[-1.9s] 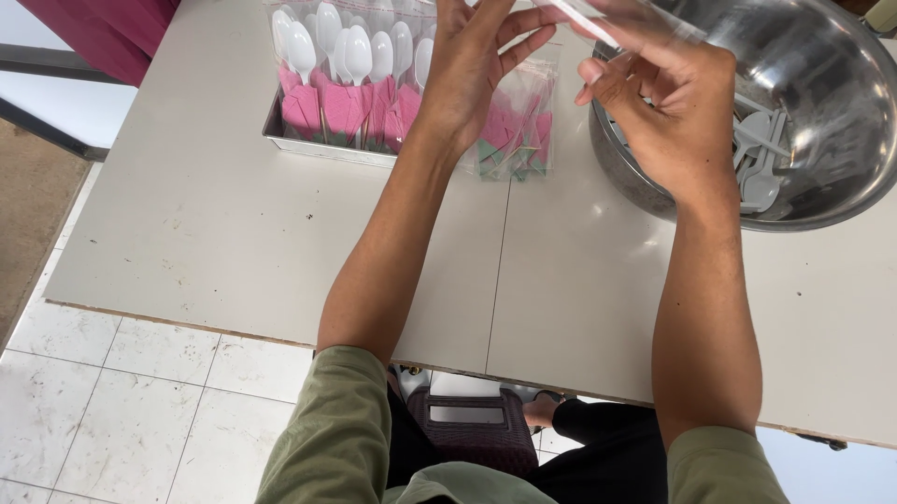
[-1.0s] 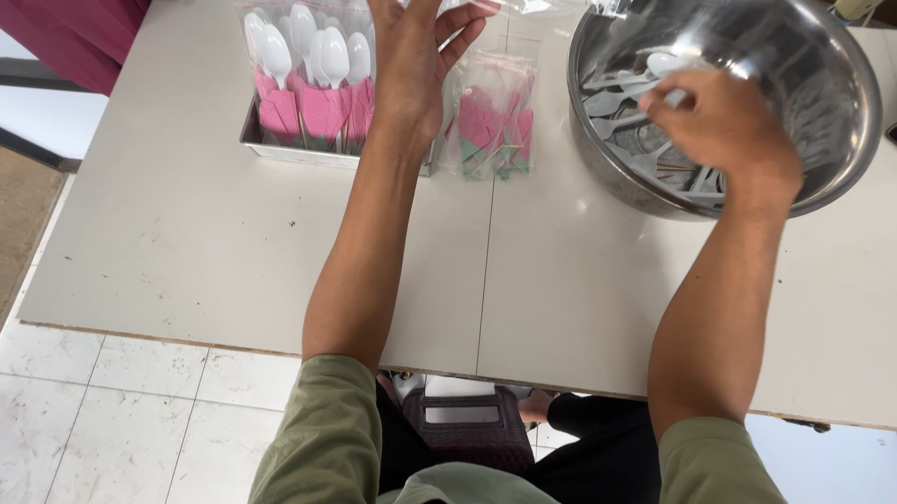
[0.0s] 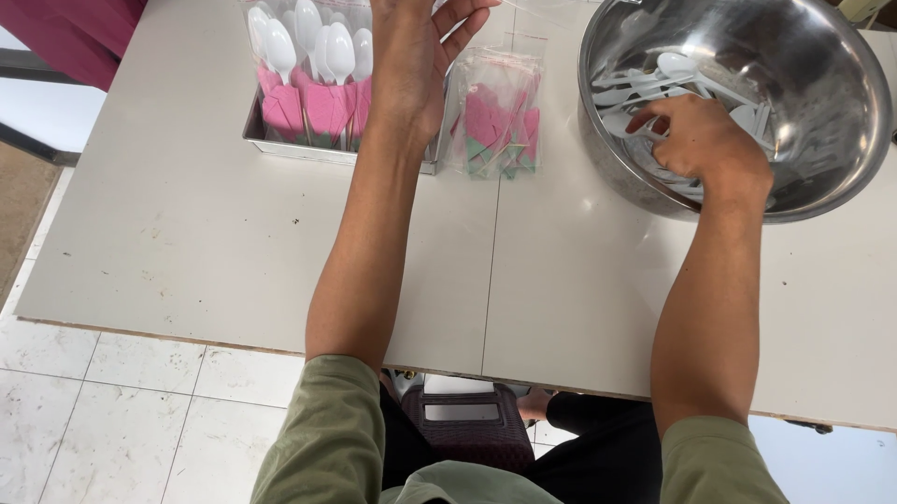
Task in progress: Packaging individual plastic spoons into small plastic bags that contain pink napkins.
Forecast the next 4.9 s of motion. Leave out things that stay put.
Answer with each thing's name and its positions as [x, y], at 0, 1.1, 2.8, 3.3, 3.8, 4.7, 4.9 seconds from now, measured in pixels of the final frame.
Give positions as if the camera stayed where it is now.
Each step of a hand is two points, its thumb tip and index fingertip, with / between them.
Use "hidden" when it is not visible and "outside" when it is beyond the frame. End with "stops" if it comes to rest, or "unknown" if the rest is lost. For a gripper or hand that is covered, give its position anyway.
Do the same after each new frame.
clear bag with pink napkin: hidden hidden [575, 20] [581, 13] [575, 11] [546, 81] [539, 93]
white plastic spoon: hidden [763, 5] hidden [636, 10] [609, 13] [567, 65] [551, 81]
left hand: outside outside outside/[504, 15] outside/[499, 17] outside/[499, 21] [526, 68]/[559, 68] [539, 98]/[530, 94]
right hand: [675, 151]/[627, 136] [758, 8]/outside unknown

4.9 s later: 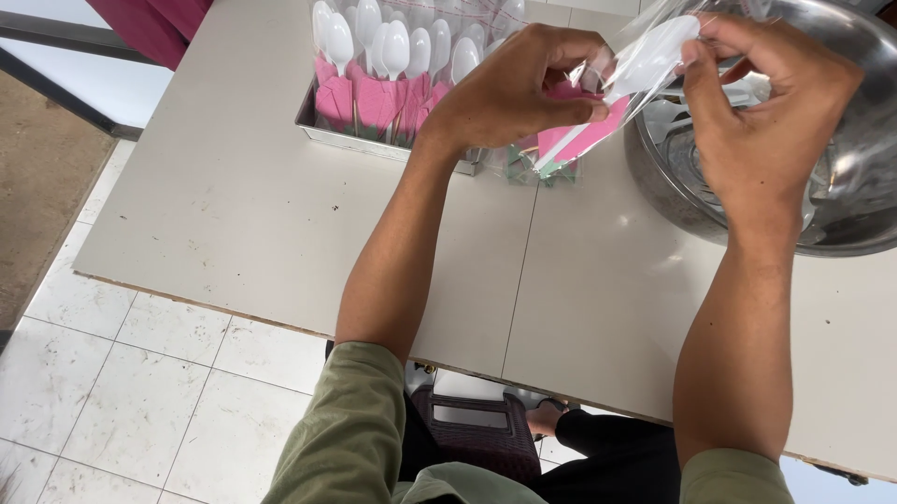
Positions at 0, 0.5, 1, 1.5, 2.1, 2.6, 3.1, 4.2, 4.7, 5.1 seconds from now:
clear bag with pink napkin: [605, 101] [363, 75] [357, 87] stops
white plastic spoon: [619, 90] [366, 60] [350, 63] [357, 67] [369, 75] stops
clear bag with pink napkin: hidden hidden hidden hidden [555, 120] [555, 120] [555, 116] [670, 42] [612, 83] [593, 59]
white plastic spoon: hidden hidden hidden hidden hidden hidden [720, 107] [732, 65] [672, 93] [727, 80]
left hand: [604, 105]/[595, 101] [343, 62]/[359, 41] [360, 49]/[328, 11] [412, 34]/[395, 31] [516, 74]/[511, 59] [538, 136]/[530, 109] [516, 138]/[535, 116] [678, 72]/[712, 1] [624, 10]/outside [620, 3]/outside
right hand: [691, 43]/[692, 25] [727, 48]/[710, 18] [727, 78]/[710, 57] [671, 149]/[650, 132] [661, 179]/[643, 188] [695, 179]/[647, 184] [718, 82]/[695, 78] [659, 76]/[671, 75] [622, 119]/[623, 130] [720, 73]/[701, 19]

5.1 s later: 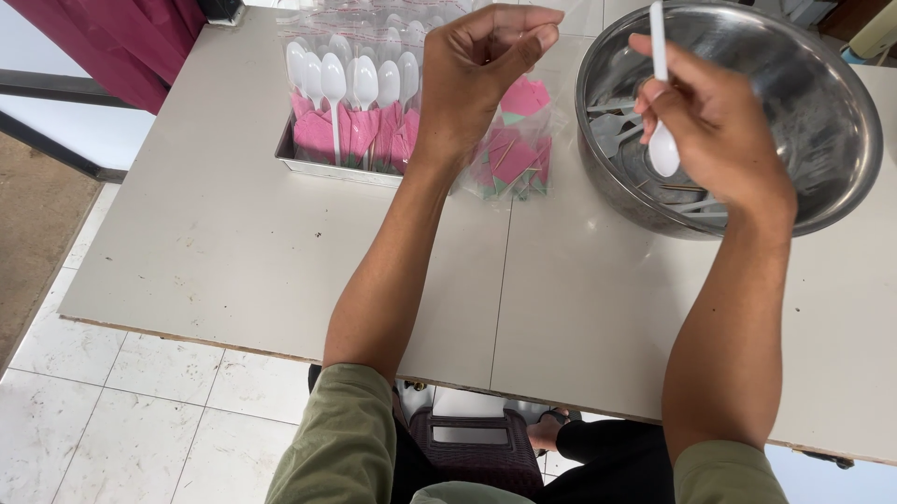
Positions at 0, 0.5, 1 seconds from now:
clear bag with pink napkin: [526, 81] [521, 90] [543, 107]
white plastic spoon: [660, 91] [737, 50] [661, 95]
left hand: [552, 30]/[554, 22] [566, 49]/[554, 41] [570, 95]/[575, 94]
right hand: [652, 85]/[631, 39] [725, 40]/outside [649, 88]/[671, 76]

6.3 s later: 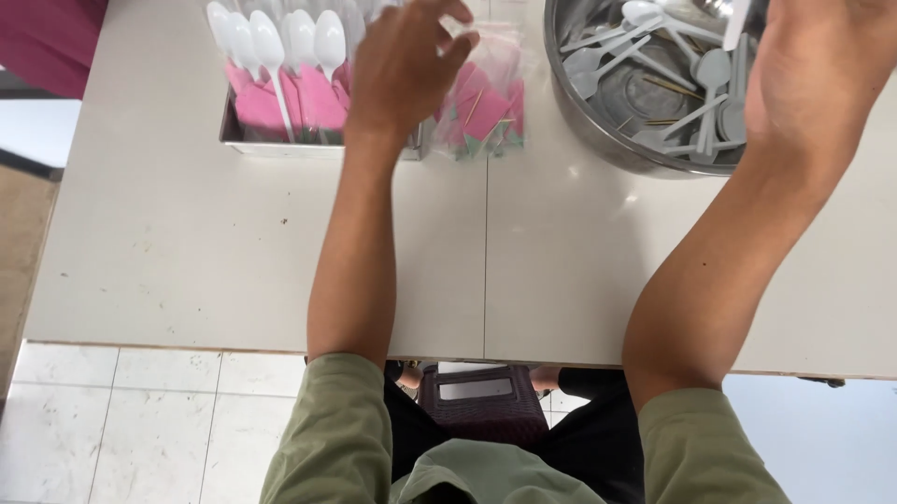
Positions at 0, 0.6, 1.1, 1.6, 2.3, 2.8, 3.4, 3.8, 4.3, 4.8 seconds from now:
clear bag with pink napkin: [479, 95] [485, 83] [478, 79] [472, 28] [488, 33] [511, 47] [464, 55] [475, 61] [493, 67] [495, 67]
white plastic spoon: hidden [745, 7] outside outside outside outside outside outside outside outside
left hand: [471, 35]/[469, 27] [484, 111]/[466, 90] [468, 70]/[491, 30] outside outside [533, 6]/[516, 4] outside outside [553, 10]/[524, 10] [548, 32]/[531, 23]

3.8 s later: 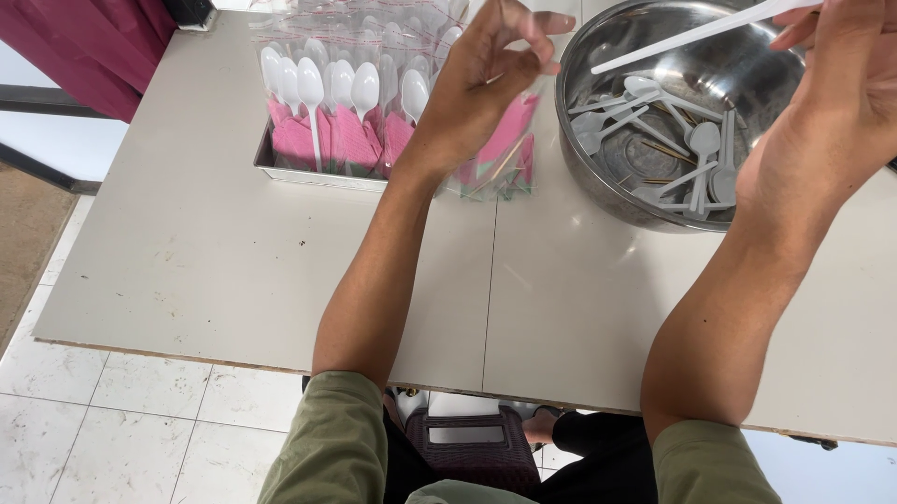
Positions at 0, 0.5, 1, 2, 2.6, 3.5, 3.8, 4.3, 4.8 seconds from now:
clear bag with pink napkin: [507, 115] [519, 122] [519, 123] [517, 120] [506, 122] [408, 92] [387, 111] [399, 120] [399, 120]
white plastic spoon: [708, 31] [654, 28] [635, 48] [566, 80] [517, 95] [410, 65] [385, 91] [399, 100] [399, 100]
left hand: [539, 55]/[539, 52] [573, 81]/[549, 79] [567, 98]/[554, 89] [562, 77]/[559, 68] [555, 55]/[563, 43] [402, 54]/[396, 50] [369, 89]/[365, 67] [396, 124]/[324, 68] [408, 154]/[336, 39]
right hand: outside/[813, 33] outside/[782, 36] outside/[754, 22] [651, 6]/[669, 86] [579, 28]/[589, 45] [619, 22]/[655, 17] [647, 30]/[669, 14] [655, 55]/[633, 56] [438, 213]/[411, 176]

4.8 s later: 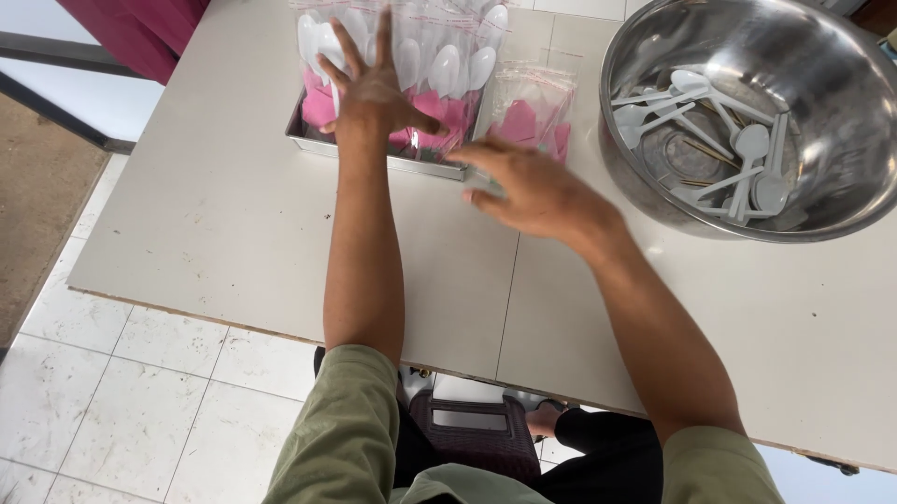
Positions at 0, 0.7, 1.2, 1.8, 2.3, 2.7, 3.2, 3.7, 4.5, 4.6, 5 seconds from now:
clear bag with pink napkin: [530, 115] [530, 115] [500, 120] [492, 129] [475, 87] [502, 89] [517, 99] [563, 116] [557, 118] stops
left hand: [442, 134]/[380, 9] [452, 118]/[395, 8] [458, 109]/[403, 31] [451, 103]/[421, 52] [463, 23]/[520, 89] [529, 38]/[543, 53] [555, 46]/[537, 48] [587, 79]/[581, 76] [592, 77]/[576, 71] [587, 84]/[553, 95] [591, 82]/[579, 75]
right hand: [470, 196]/[445, 156] [451, 213]/[440, 164] [488, 150]/[483, 134] [496, 153]/[491, 140] [509, 98]/[496, 83] [489, 161]/[486, 114] [601, 49]/[627, 23] [662, 44]/[639, 71] [612, 48]/[650, 85] [594, 69]/[608, 68] [635, 72]/[614, 74]

